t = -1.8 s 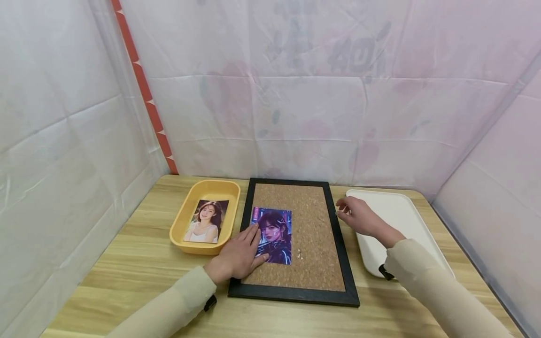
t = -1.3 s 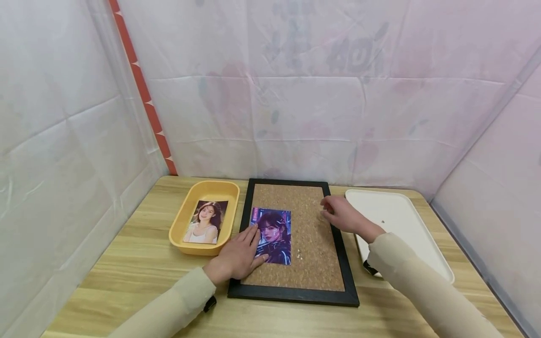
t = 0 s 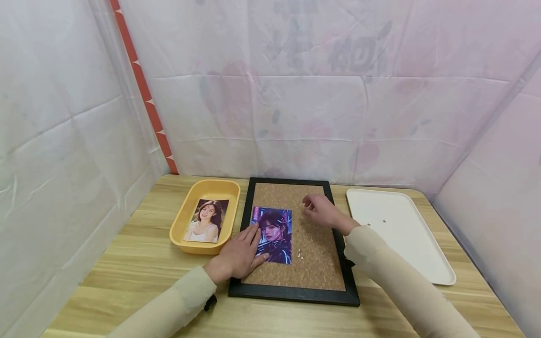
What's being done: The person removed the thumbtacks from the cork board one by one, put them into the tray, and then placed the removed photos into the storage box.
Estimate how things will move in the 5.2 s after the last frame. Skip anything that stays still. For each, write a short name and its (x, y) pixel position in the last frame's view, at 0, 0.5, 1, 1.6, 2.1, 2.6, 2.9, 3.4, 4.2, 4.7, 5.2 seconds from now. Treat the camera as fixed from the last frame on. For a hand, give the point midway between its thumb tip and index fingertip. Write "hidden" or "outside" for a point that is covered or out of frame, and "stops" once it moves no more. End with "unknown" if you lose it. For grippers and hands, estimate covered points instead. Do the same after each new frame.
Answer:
right hand: (308, 207) (303, 209) (302, 212) (299, 215) (296, 221) (295, 224) (294, 226) stops

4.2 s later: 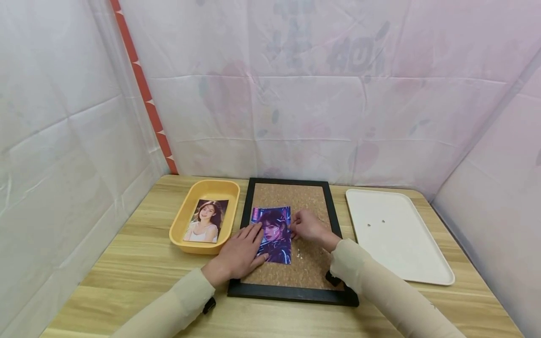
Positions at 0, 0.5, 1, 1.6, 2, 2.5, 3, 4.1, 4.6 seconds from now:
purple cyberpunk portrait photo: (270, 234) (270, 233) (270, 234) (270, 234) (270, 233) (269, 233) (271, 232) (271, 222) (269, 217)
left hand: (270, 245) (267, 240) (233, 224) (200, 226) (192, 228) unknown
right hand: (295, 230) (295, 230) (295, 230) (295, 230) (296, 230) (296, 230) (296, 229) (297, 219) (294, 214)

